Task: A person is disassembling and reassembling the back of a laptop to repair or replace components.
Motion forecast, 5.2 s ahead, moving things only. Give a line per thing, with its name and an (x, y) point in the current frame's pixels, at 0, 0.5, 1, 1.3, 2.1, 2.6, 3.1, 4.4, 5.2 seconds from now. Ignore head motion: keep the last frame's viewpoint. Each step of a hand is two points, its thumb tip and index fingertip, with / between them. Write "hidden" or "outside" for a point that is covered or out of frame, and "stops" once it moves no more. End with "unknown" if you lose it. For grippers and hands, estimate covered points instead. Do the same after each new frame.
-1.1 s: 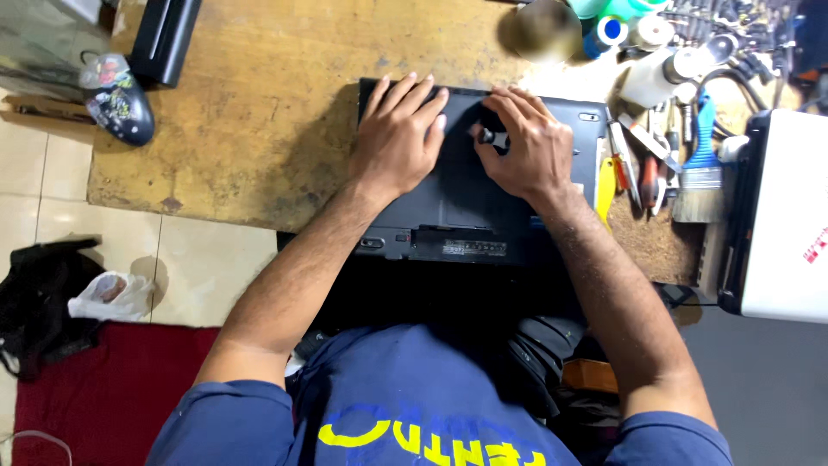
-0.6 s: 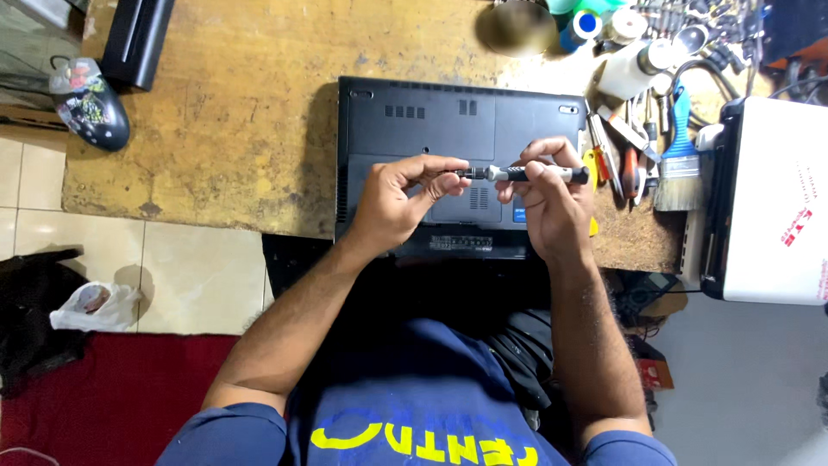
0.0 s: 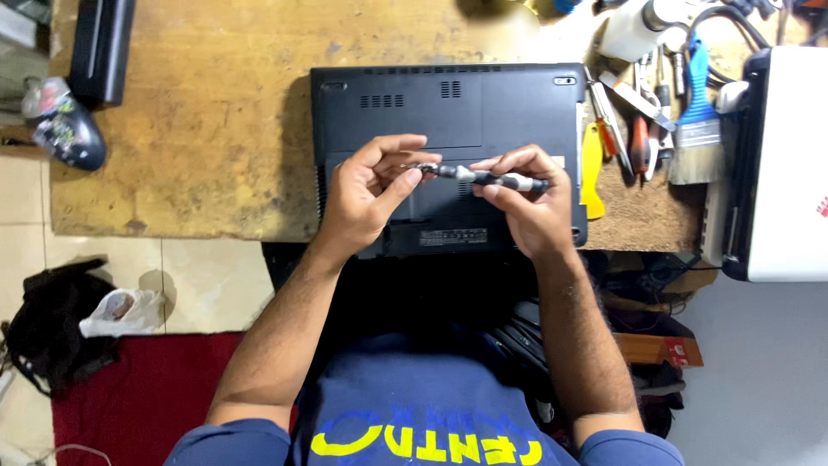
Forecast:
black and silver precision screwdriver: (481, 177) (472, 164) (463, 154) (467, 156) (467, 156) (467, 156) (456, 161) (462, 96) (512, 48)
long black laptop battery: (101, 41) (101, 41) (101, 41) (101, 41) (101, 41) (101, 41) (101, 41) (101, 41) (100, 14)
small red-handled screwdriver: (603, 127) (600, 98) (603, 87) (549, 133) (516, 191) (509, 190) (602, 109) (601, 127) (601, 127)
left hand: (424, 172)/(426, 142) (419, 163)/(417, 148) (422, 163)/(425, 155) (452, 149)/(457, 122) (471, 179)/(480, 165) (442, 158)/(448, 147) (422, 175)/(414, 162) (290, 143)/(287, 137) (151, 34)/(77, 4)
right hand: (480, 187)/(496, 171) (598, 105)/(608, 98) (607, 99)/(608, 102) (558, 135)/(550, 131) (518, 188)/(513, 185) (520, 185)/(515, 181) (597, 114)/(602, 111) (488, 114)/(478, 95) (502, 91)/(505, 53)

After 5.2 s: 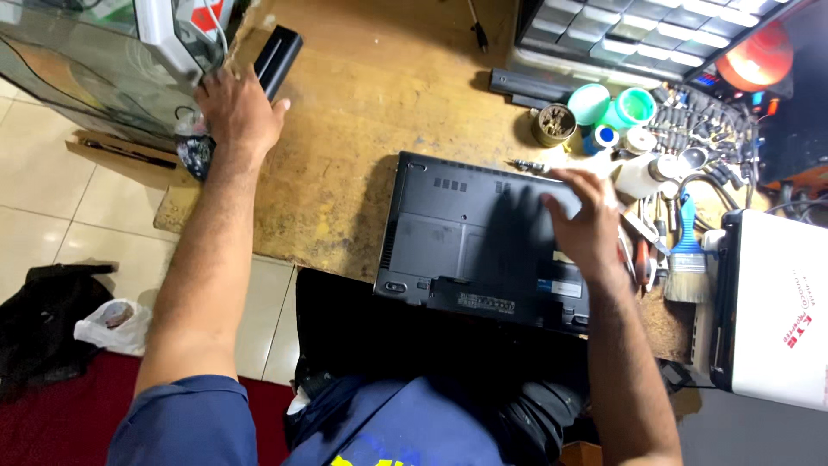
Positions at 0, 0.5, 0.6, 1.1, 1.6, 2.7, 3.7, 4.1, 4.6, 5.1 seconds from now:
black laptop: (486, 241) (486, 241) (486, 241) (486, 241) (486, 241) (486, 241) (502, 245) (516, 259) (643, 264) (824, 310)
long black laptop battery: (263, 80) (377, 122) (442, 191) (494, 307) (493, 305) (492, 296) (501, 299) (519, 297) hidden hidden
left hand: (289, 100)/(249, 71) (380, 152)/(363, 110) (431, 222)/(429, 166) (488, 339)/(503, 327) (497, 333)/(511, 325) (451, 305)/(435, 256) (411, 285)/(424, 272) (405, 283)/(422, 258) (436, 207)/(437, 160) (777, 270)/(752, 282)
right hand: (546, 196)/(553, 171) (532, 247)/(546, 213) (506, 270)/(533, 227) (494, 339)/(500, 311) (496, 337)/(504, 311) (520, 319)/(567, 291) (579, 318)/(593, 310) (602, 324)/(617, 303) outside outside

